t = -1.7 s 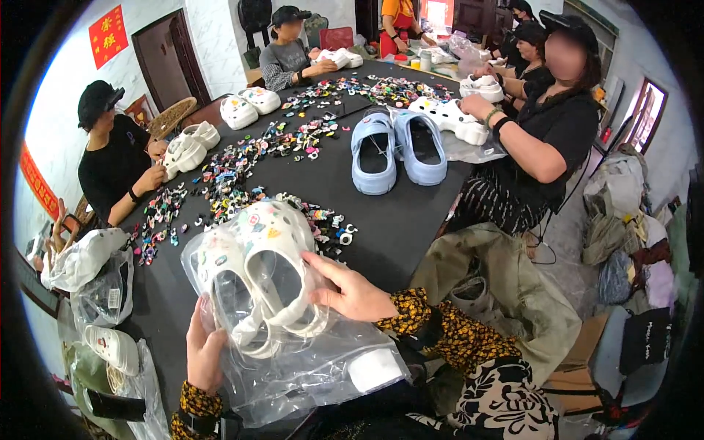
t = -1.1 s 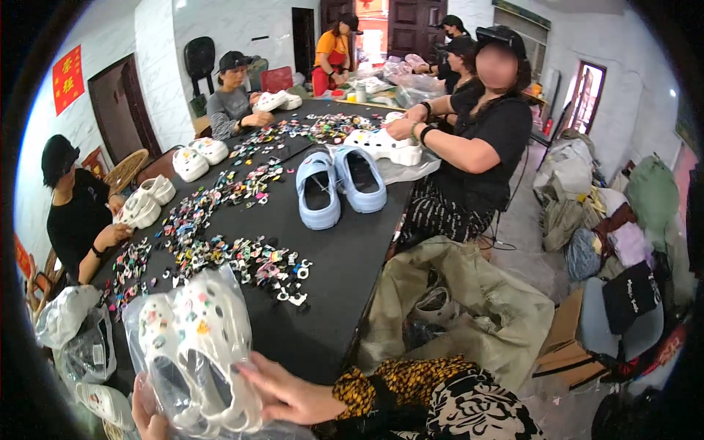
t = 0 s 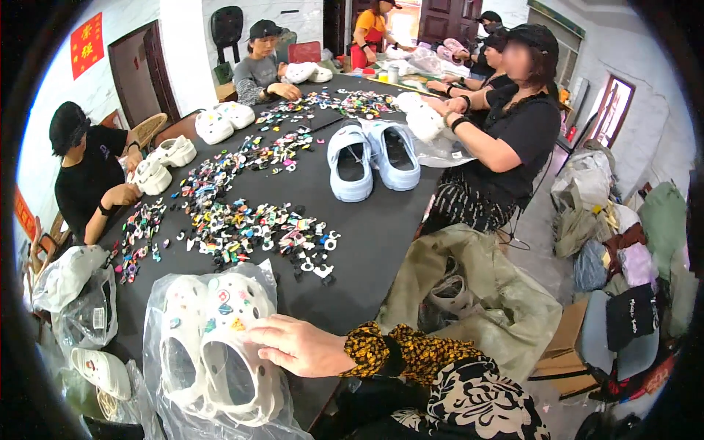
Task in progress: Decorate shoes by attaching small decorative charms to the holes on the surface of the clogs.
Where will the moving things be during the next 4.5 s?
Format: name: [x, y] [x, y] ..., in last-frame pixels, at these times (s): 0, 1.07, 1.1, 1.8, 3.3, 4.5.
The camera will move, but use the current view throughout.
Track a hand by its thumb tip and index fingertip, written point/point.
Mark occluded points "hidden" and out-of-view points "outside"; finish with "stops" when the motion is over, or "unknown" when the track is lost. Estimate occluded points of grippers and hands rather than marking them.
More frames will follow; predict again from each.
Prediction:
white clog with lime, planet and pizza charms: [240, 346] [240, 342] [240, 344] [234, 347] [247, 382] [207, 423]
white clog with red star and assorted charms: [185, 343] [183, 343] [183, 345] [181, 340] [183, 371] [153, 412]
clear plastic shoe bag: [218, 357] [212, 344] [210, 346] [223, 369] [244, 398] [253, 284]
round red and white charm: hidden hidden hidden [243, 293] [227, 319] [173, 396]
left hand: outside [176, 435]/[158, 422] [173, 436]/[156, 424] [214, 417]/[199, 400] outside/[216, 431] outside
right hand: [263, 354]/[245, 338] [261, 370]/[242, 355] [261, 369]/[242, 355] [277, 352]/[260, 340] [233, 279]/[241, 285] [307, 156]/[308, 165]

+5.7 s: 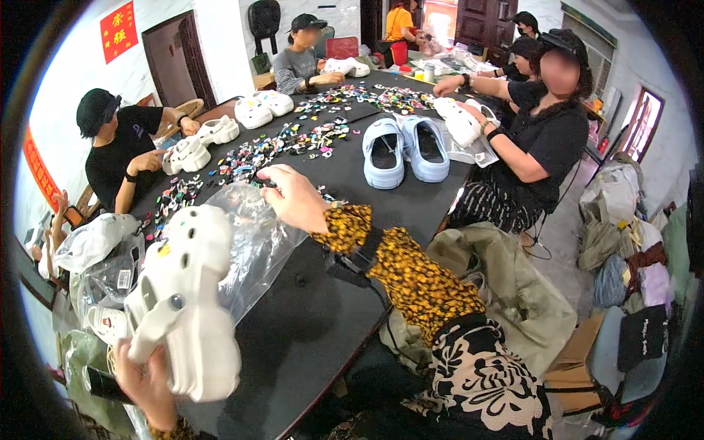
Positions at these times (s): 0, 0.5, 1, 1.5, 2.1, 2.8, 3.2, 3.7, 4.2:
white clog with lime, planet and pizza charms: [192, 302] [256, 276] [256, 284] [246, 289] [245, 283] [261, 282] [260, 290] [277, 328] [244, 323]
white clog with red star and assorted charms: [146, 291] [210, 291] [217, 312] [223, 316] [211, 303] [217, 306] [215, 306] [204, 308] [194, 292]
clear plastic shoe bag: [251, 242] [213, 251] stops
round red and white charm: hidden hidden [234, 240] [225, 247] [225, 244] [239, 239] [239, 244] [303, 290] [268, 295]
left hand: [152, 349]/[134, 337] [258, 331]/[244, 315] [212, 349]/[211, 336] [208, 326]/[196, 310] [262, 340]/[252, 317] [270, 338]/[262, 322] [256, 346]/[254, 339] [216, 372]/[216, 368] [171, 342]/[186, 321]
right hand: [268, 192]/[264, 176] [277, 337]/[254, 321] [294, 332]/[266, 309] [260, 344]/[233, 311] [278, 333]/[269, 326] [291, 282]/[283, 266] [294, 296]/[282, 277] [314, 267]/[304, 266] [304, 284]/[297, 279]

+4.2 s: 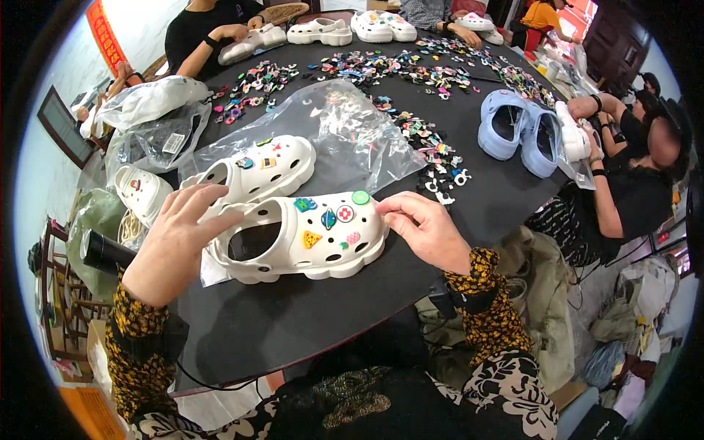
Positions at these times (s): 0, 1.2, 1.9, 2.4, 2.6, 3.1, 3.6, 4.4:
left hand: [200, 232]/[230, 213] [304, 230]/[295, 237] [306, 228]/[299, 236] [306, 230]/[290, 242] [306, 232]/[288, 242] [306, 234]/[289, 244] [307, 244]/[287, 255] [312, 247]/[324, 240]
right hand: [388, 216]/[380, 208] [324, 212]/[339, 210] [331, 194]/[354, 203] [348, 206]/[351, 200] [357, 223]/[354, 214] [379, 237]/[356, 223] [381, 255]/[364, 230] [374, 248]/[366, 232]

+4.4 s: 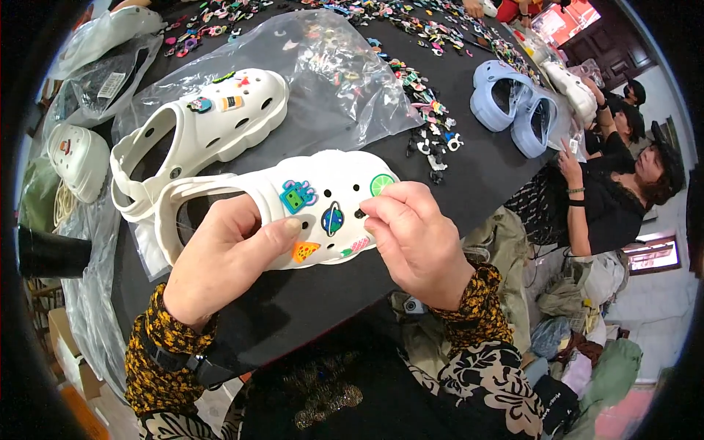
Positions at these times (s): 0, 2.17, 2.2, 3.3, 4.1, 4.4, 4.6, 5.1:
white clog with lime, planet and pizza charms: [284, 214] [295, 223] [295, 223] [290, 230] [285, 228] [285, 230] [288, 226] [302, 221]
left hand: [296, 224]/[309, 211] [299, 269]/[326, 206] [298, 267]/[325, 207] [308, 256]/[324, 209] [308, 259]/[322, 206] [311, 260]/[324, 205] [310, 256]/[326, 209] [302, 244]/[312, 200]
right hand: [374, 223]/[370, 206] [373, 235]/[403, 182] [374, 235]/[402, 183] [382, 226]/[403, 182] [382, 263]/[372, 223] [376, 258]/[369, 219] [381, 250]/[371, 220] [429, 194]/[422, 174]

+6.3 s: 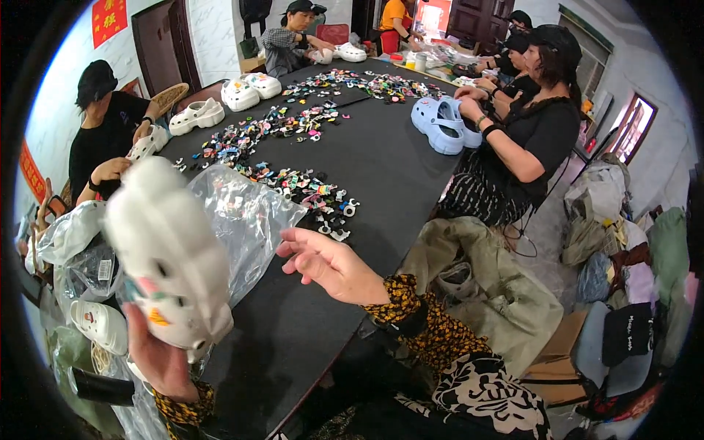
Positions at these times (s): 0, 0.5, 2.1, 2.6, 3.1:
white clog with lime, planet and pizza charms: [171, 258] [127, 305] [220, 300] stops
left hand: [128, 304]/[149, 273] [113, 300]/[135, 268] [207, 322]/[208, 303] [206, 317]/[205, 301] [199, 317]/[198, 296]
right hand: [300, 260]/[286, 234] [278, 288]/[265, 268] [291, 388]/[274, 406] [305, 387]/[301, 401] outside

